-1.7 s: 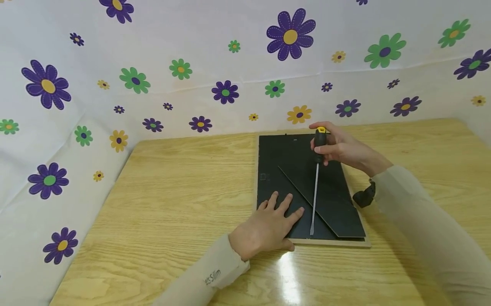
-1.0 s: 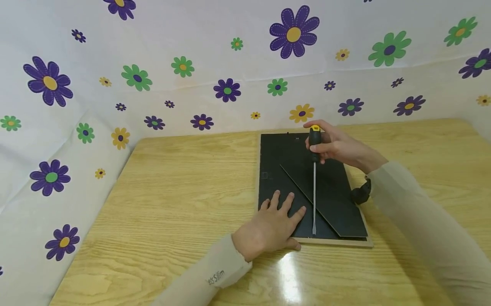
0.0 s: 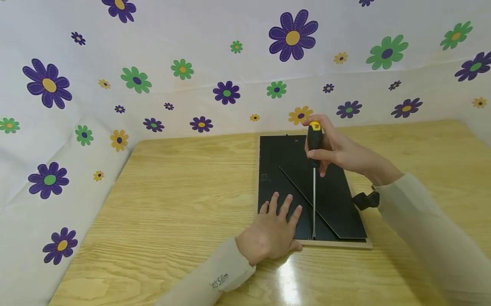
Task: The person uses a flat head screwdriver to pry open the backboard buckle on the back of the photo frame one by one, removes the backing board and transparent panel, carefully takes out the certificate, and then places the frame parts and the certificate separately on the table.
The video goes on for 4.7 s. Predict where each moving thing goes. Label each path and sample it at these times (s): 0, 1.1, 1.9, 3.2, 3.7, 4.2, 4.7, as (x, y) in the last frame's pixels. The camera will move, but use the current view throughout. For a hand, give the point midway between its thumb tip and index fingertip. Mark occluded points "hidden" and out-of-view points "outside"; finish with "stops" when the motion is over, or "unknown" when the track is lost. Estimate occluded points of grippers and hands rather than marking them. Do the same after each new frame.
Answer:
black and yellow flathead screwdriver: (315, 167) (348, 217) (335, 171) (394, 159) (412, 163) (389, 173) (386, 171)
right hand: (305, 140) (333, 198) (341, 147) (411, 169) (401, 174) (369, 183) (378, 177)

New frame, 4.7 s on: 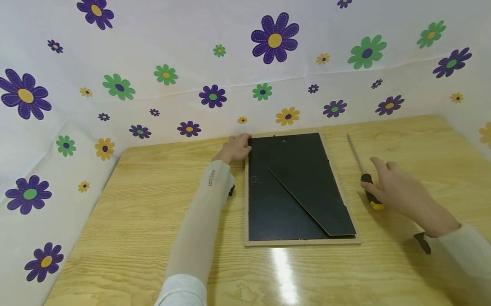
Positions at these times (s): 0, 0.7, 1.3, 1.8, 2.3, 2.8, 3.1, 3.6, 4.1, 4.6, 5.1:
wooden photo frame: (295, 185) (284, 192) (275, 200) (281, 209) stops
black backing board with stand: (294, 184) (283, 191) (275, 199) (282, 206) (284, 207) (284, 207) (284, 207) (284, 208) (284, 208) stops
left hand: (253, 140) (235, 149) (206, 177) (215, 208) (216, 197) (219, 197) (220, 197) (220, 200) (218, 188) (224, 188) (224, 183)
right hand: (364, 175) (355, 225) (341, 185) (335, 168) (329, 162) (295, 190) (288, 196) (288, 197) (288, 196) (289, 195) (297, 183)

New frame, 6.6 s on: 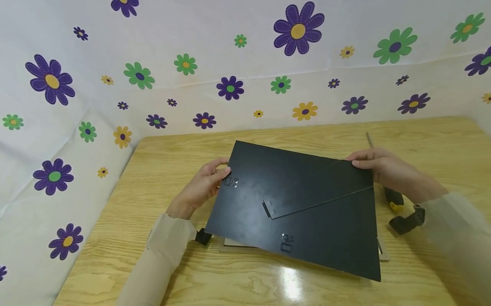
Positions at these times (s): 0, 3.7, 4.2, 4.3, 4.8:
black backing board with stand: (298, 206) hidden (439, 169) stops

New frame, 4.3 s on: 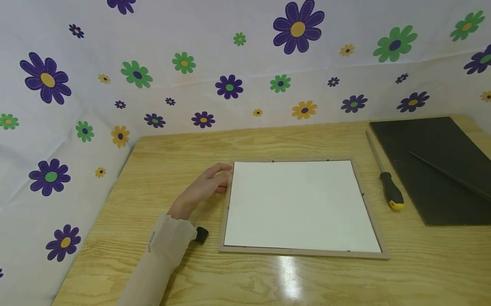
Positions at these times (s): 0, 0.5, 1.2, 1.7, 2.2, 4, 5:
wooden photo frame: (298, 207) (298, 207) (304, 209) (305, 222) (304, 228) stops
paper certificate: (298, 205) (298, 205) (303, 207) (303, 219) (304, 223) (308, 172) (345, 99)
left hand: (233, 170) (234, 166) (240, 164) (239, 170) (239, 181) (235, 161) (248, 164)

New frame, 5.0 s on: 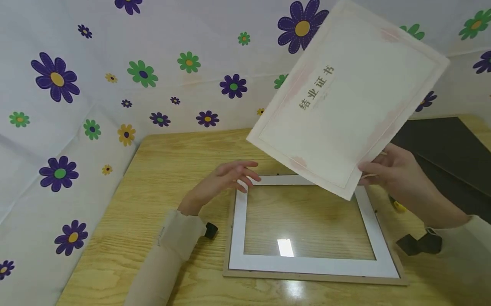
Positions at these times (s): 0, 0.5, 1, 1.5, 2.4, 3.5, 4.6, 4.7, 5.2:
paper certificate: (350, 99) (329, 113) (300, 135) (303, 128) (298, 138) (295, 154) stops
left hand: (252, 163) (272, 167) (247, 155) (246, 141) (247, 162) (240, 167) (240, 195) stops
right hand: (355, 153) (324, 169) (370, 147) (360, 146) (354, 160) (356, 163) (348, 197) stops

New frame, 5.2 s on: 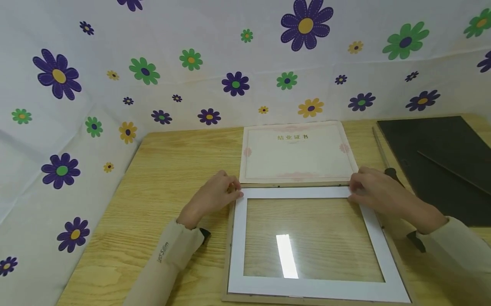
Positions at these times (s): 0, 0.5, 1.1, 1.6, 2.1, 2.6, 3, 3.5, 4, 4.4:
left hand: (242, 193) (242, 192) (246, 191) (249, 193) (249, 194) (253, 195) (253, 198) (255, 197) (254, 201) (255, 202)
right hand: (348, 194) (350, 191) (353, 192) (352, 185) (355, 191) (344, 185) (346, 181) (345, 181) (344, 186) (341, 190)

